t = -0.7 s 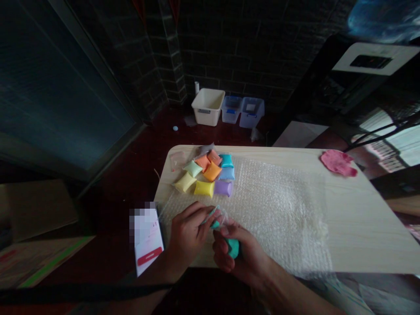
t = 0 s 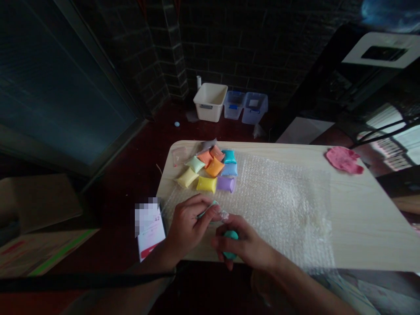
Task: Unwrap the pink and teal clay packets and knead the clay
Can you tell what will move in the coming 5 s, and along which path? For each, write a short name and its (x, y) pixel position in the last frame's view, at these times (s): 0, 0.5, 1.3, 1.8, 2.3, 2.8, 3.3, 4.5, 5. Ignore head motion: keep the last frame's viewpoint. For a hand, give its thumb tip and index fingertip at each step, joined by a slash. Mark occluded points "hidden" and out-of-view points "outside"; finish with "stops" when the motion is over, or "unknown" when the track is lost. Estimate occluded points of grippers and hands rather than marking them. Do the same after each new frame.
teal clay lump: (230, 242) (234, 248) (233, 247) (235, 245) (236, 253) (233, 245) (227, 241) (223, 244) (224, 240)
clear plastic clay wrapper: (219, 213) (215, 221) (213, 214) (212, 218) (213, 219) (211, 212) (213, 213) (211, 216) (208, 214)
left hand: (217, 205)/(221, 216) (219, 210)/(218, 215) (214, 202)/(213, 215) (214, 204)/(212, 215) (215, 207)/(214, 216) (205, 198)/(199, 217) (210, 203)/(204, 220) (208, 191)/(214, 218) (208, 191)/(208, 221)
right hand: (212, 245)/(205, 228) (220, 239)/(207, 233) (223, 233)/(208, 219) (226, 233)/(214, 227) (227, 238)/(213, 228) (225, 232)/(217, 222) (212, 232)/(210, 231) (212, 245)/(201, 228) (212, 243)/(212, 235)

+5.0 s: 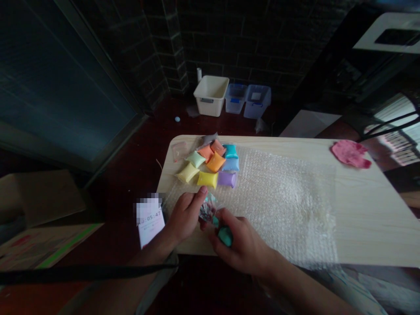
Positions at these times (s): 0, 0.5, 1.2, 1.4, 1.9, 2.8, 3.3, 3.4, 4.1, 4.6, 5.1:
teal clay lump: (225, 235) (230, 233) (233, 230) (236, 227) (240, 223) (238, 227) (238, 224) (239, 223) (242, 217) stops
clear plastic clay wrapper: (209, 209) (205, 206) (206, 209) (204, 205) (206, 204) (219, 214) (219, 214) (219, 213) (219, 208) stops
left hand: (208, 186)/(209, 216) (204, 182)/(208, 204) (206, 182)/(209, 203) (204, 180)/(207, 201) (201, 180)/(208, 200) (215, 191)/(210, 219) (216, 190)/(212, 220) (214, 189)/(212, 219) (213, 194)/(216, 224) (213, 192)/(218, 220) (211, 186)/(215, 215)
right hand: (213, 238)/(212, 230) (215, 236)/(211, 223) (216, 230)/(214, 233) (218, 229)/(219, 231) (222, 220)/(217, 210) (219, 231)/(222, 227) (218, 227)/(221, 231) (218, 225)/(221, 229) (224, 218)/(231, 214) (221, 222)/(226, 218) (218, 227)/(224, 225)

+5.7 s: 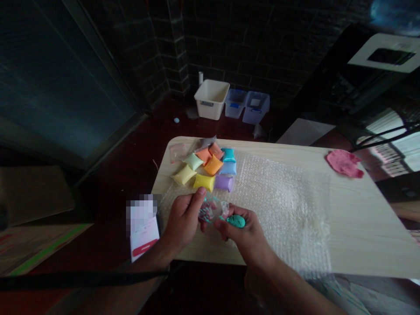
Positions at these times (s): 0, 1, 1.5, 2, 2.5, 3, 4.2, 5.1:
teal clay lump: (236, 222) (253, 246) (260, 255) (252, 250) (245, 259) (255, 251) (252, 254) (252, 256)
clear plastic clay wrapper: (213, 210) (213, 224) (217, 218) (214, 214) (214, 218) (212, 212) stops
left hand: (206, 188)/(214, 209) (223, 217)/(229, 231) (229, 212)/(230, 230) (225, 212)/(223, 232) (224, 211)/(215, 238) (223, 209)/(226, 225) (219, 206)/(221, 224) (220, 205)/(221, 219)
right hand: (214, 224)/(224, 227) (229, 246)/(233, 236) (232, 246)/(233, 229) (223, 245)/(228, 238) (217, 253)/(222, 251) (227, 240)/(229, 234) (224, 253)/(226, 235) (224, 251)/(225, 245)

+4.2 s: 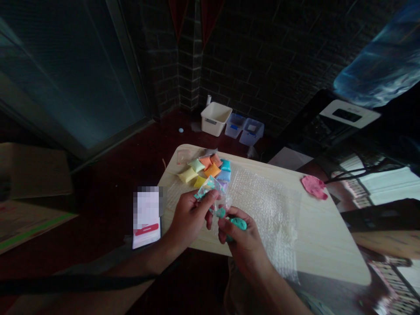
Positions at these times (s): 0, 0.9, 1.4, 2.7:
clear plastic clay wrapper: (214, 194) (214, 197) (215, 200) (222, 185)
left hand: (219, 191)/(217, 207) (220, 191)/(218, 204) (223, 195)/(222, 208) (228, 210)/(218, 207)
right hand: (219, 222)/(221, 214) (219, 221)/(219, 220) (222, 219)/(221, 221) (229, 216)/(226, 216)

